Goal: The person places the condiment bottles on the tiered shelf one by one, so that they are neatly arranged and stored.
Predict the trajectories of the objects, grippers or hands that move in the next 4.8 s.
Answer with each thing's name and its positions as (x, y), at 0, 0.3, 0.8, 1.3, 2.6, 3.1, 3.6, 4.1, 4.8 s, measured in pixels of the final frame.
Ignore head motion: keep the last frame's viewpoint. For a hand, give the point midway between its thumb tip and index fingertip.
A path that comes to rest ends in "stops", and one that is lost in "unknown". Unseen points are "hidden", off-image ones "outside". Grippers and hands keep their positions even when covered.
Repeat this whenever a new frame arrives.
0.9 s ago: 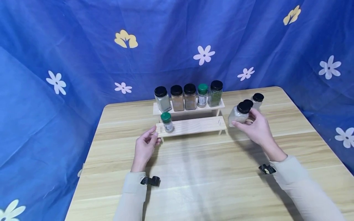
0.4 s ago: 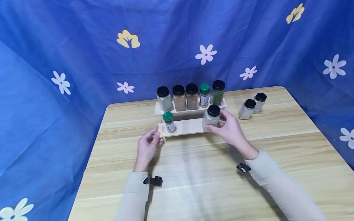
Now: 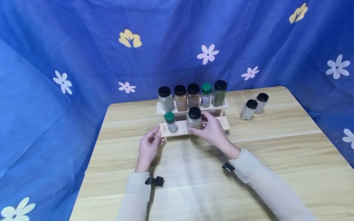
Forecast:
large black-capped glass jar of pale powder: (194, 120) (187, 120) stops
small black-capped glass jar of pale powder: (249, 109) (249, 109) (249, 109) (249, 109) (249, 110) (249, 111) (246, 110) (232, 113) (205, 119)
right hand: (183, 122) (176, 122) (177, 121) (200, 108) (242, 104) (241, 108) (237, 107) (222, 110) (195, 116)

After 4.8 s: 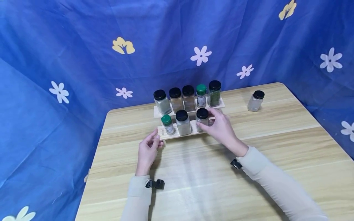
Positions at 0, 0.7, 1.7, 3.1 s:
small black-capped glass jar of whitish seasoning: (256, 101) (256, 101) (256, 101) (242, 105)
right hand: (191, 118) (202, 108) (251, 96) (233, 102)

